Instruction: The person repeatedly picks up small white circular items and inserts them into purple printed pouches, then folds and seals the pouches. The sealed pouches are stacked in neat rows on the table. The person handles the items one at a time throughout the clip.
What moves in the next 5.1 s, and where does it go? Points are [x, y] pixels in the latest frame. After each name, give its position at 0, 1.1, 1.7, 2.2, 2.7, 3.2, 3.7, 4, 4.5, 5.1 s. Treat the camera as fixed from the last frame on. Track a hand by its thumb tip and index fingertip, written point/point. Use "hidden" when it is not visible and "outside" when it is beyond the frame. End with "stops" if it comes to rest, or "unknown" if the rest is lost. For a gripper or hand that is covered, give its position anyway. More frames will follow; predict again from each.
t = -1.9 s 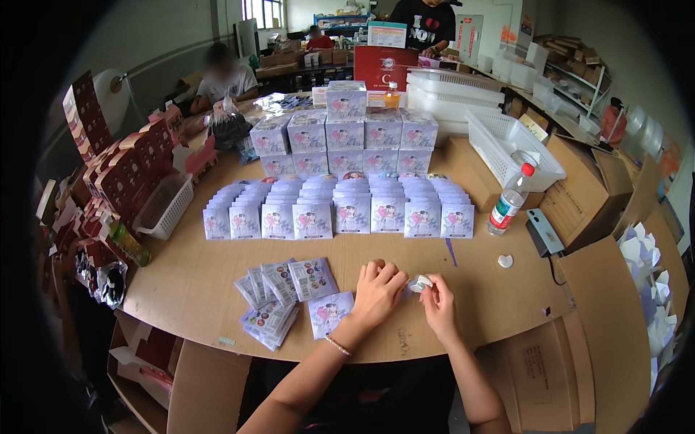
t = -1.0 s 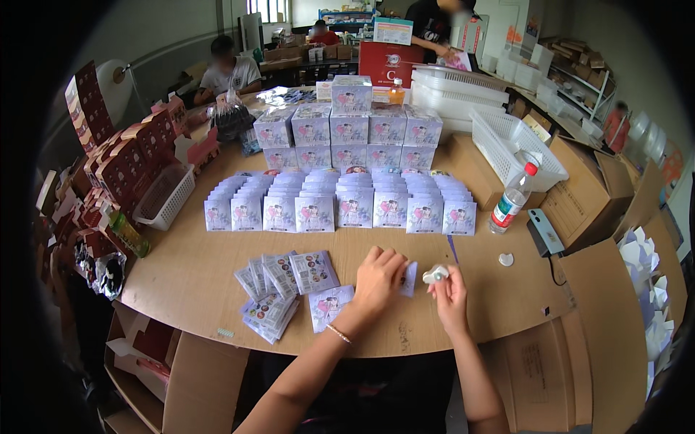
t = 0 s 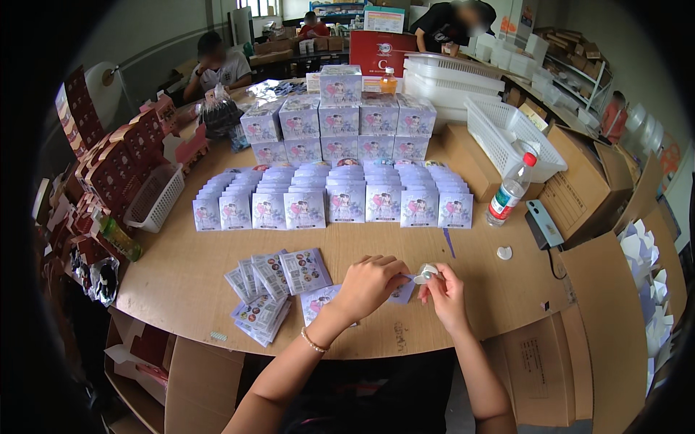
small white round cutter: [426, 273] [413, 301] [429, 295] stops
purple printed pouch: [400, 291] [349, 222] [387, 271] [379, 283] [384, 282] [381, 312] [367, 307] [377, 298] [351, 219] [347, 211]
purple printed pouch: [320, 304] [320, 304] [320, 304] [320, 304] [320, 304] [320, 304] [320, 304] [320, 304] [340, 310] [344, 306]
round dark red badge with silver back: hidden hidden hidden hidden [407, 264] [387, 284] hidden hidden hidden hidden
left hand: [402, 280]/[401, 275] [328, 192]/[329, 208] [415, 300]/[371, 242] [395, 301]/[373, 255] [405, 299]/[368, 251] [359, 330]/[415, 291] [332, 304]/[410, 292] [346, 281]/[394, 274] [362, 330]/[348, 288] [364, 329]/[346, 271]
right hand: [426, 276]/[422, 272] [414, 303]/[414, 299] [389, 307]/[388, 284] [395, 290]/[398, 280] [416, 258]/[424, 261] [395, 280]/[394, 272] [390, 268]/[387, 253] [384, 288]/[394, 275] [352, 213]/[356, 198] [366, 280]/[368, 276]

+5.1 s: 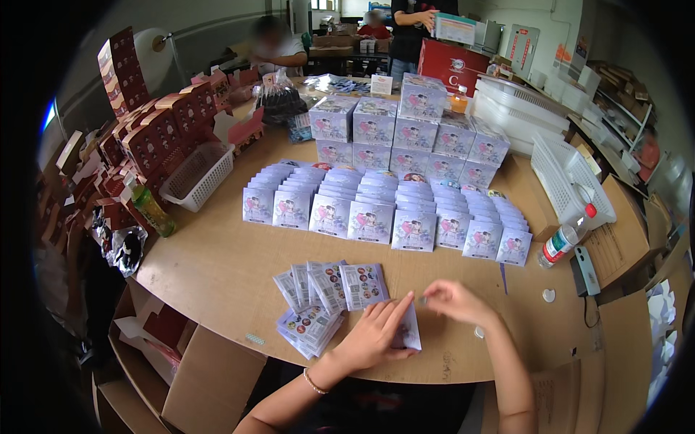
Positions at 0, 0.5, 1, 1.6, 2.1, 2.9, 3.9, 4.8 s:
small white round cutter: [479, 331] [473, 318] [467, 306] [449, 304] [450, 302] [454, 303] hidden [488, 321]
purple printed pouch: [404, 329] [430, 302] [435, 309] [433, 310] [434, 310] [433, 292] [427, 291] [426, 290]
left hand: [414, 352]/[410, 293] [420, 304]/[420, 293] [428, 308]/[428, 303] [423, 303]/[428, 297] [428, 302]/[433, 298] [422, 263]/[417, 275] [442, 307]/[415, 262] [439, 302]/[414, 258]
right hand: [423, 303]/[425, 298] [445, 326]/[444, 317] [463, 310]/[468, 307] [446, 305]/[447, 300] [445, 303]/[445, 299] [454, 305]/[457, 300] [457, 306]/[455, 285] [468, 274]/[465, 269]

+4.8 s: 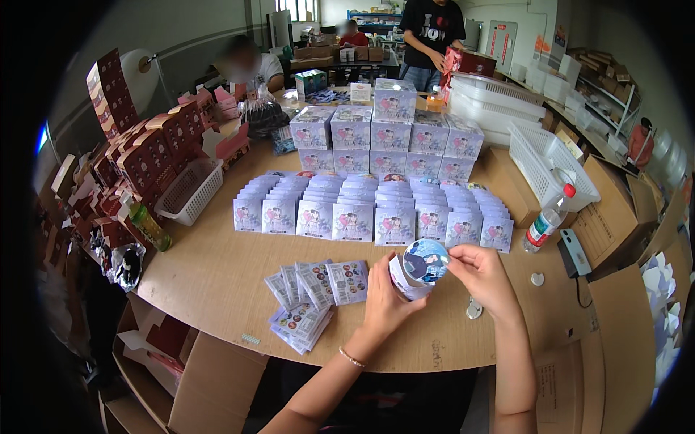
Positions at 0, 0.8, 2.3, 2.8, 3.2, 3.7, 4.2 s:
purple printed pouch: [407, 281] [407, 278] [427, 229] stops
purple printed pouch: [347, 282] [347, 282] [347, 282] [347, 282] [347, 282] [358, 280] [408, 313]
round blue character badge: [425, 261] [416, 274] hidden hidden hidden hidden hidden
left hand: [424, 293]/[393, 252] [421, 296]/[388, 252] [418, 290]/[403, 257] [420, 271]/[399, 240] [437, 276]/[424, 244] [363, 308]/[348, 257] [406, 324]/[402, 303]
right hand: [445, 262]/[442, 257] [427, 277]/[429, 273] [434, 245]/[437, 212] [438, 247]/[444, 205] [461, 245]/[461, 210] [402, 285]/[405, 275] [467, 308]/[482, 305]

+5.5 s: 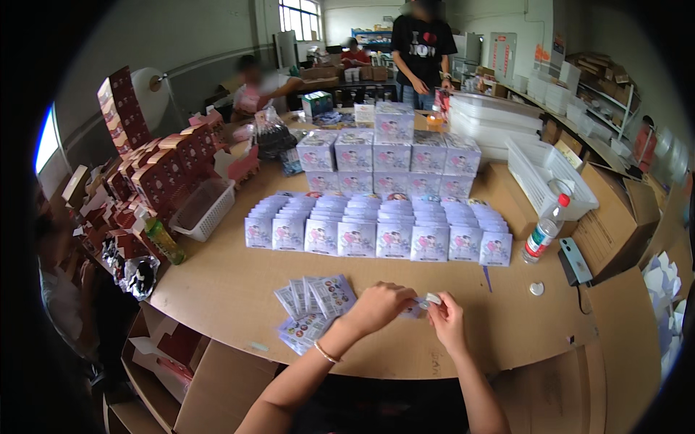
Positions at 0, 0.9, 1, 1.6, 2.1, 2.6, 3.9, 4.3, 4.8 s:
small white round cutter: [430, 301] [436, 302] [436, 302] [435, 306] [430, 305] [418, 312] [437, 299] stops
left hand: [410, 303]/[411, 297] [418, 304]/[423, 296] [418, 305]/[422, 298] [415, 308]/[421, 302] [413, 301]/[414, 299] [414, 287]/[412, 279] [416, 305]/[418, 298] [418, 301]/[417, 294] [420, 292]/[417, 291]
right hand: [428, 305]/[428, 302] [436, 303]/[436, 302] [436, 303]/[436, 302] [433, 306]/[435, 304] [428, 305]/[431, 305] [417, 315]/[414, 310] [436, 302]/[434, 299] [432, 303]/[431, 301] [430, 303]/[433, 305]

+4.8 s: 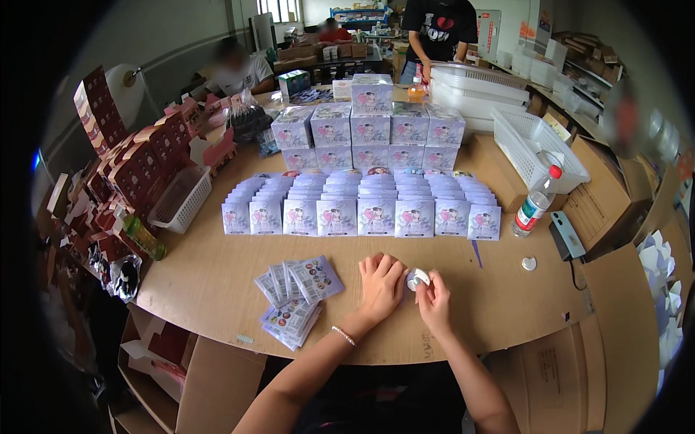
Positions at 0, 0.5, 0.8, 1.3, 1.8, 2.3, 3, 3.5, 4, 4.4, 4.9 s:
small white round cutter: [418, 280] [419, 278] [425, 275] [419, 282] [406, 271] [414, 278] [430, 278] [409, 261] [405, 260] [402, 258] [400, 253]
purple printed pouch: [405, 286] [402, 292] [409, 289] [407, 287] [394, 281] [401, 283] [382, 265] [393, 273] [390, 273] [390, 272] [396, 270]
left hand: [405, 271]/[401, 270] [408, 265]/[404, 266] [409, 267]/[405, 269] [406, 265]/[403, 267] [391, 254]/[388, 258] [402, 269]/[400, 268] [364, 244]/[366, 255] [385, 255]/[385, 256] stops
right hand: [416, 282]/[420, 284] [418, 279]/[422, 282] [425, 276]/[428, 279] [416, 285]/[422, 283] [406, 275]/[413, 273] [415, 282]/[421, 279] [430, 281]/[434, 279] [411, 265]/[416, 262] [406, 264]/[413, 261] [404, 260]/[410, 257] [406, 258]/[413, 253]

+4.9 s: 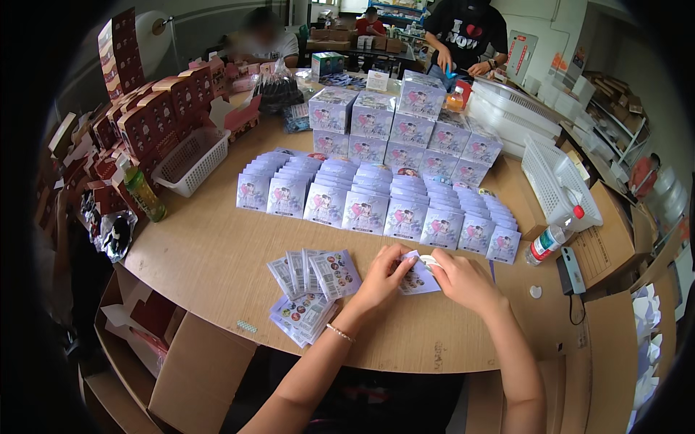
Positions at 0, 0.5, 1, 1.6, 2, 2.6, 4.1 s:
small white round cutter: [428, 261] [440, 267] [441, 275] [441, 283] [438, 277] [442, 284] hidden
purple printed pouch: [417, 277] [422, 281] [425, 284] [421, 283] [423, 285] [425, 284] [440, 302]
left hand: [413, 260]/[411, 259] [421, 270]/[416, 268] [421, 266]/[416, 268] [419, 265]/[415, 269] [421, 266]/[416, 271] [422, 262]/[419, 270] [442, 329]/[447, 274]
right hand: [434, 267]/[440, 263] [443, 269]/[443, 266] [441, 279]/[447, 276] [443, 284]/[446, 283] [440, 280]/[444, 275] [444, 289]/[449, 284] [467, 296]/[458, 293]

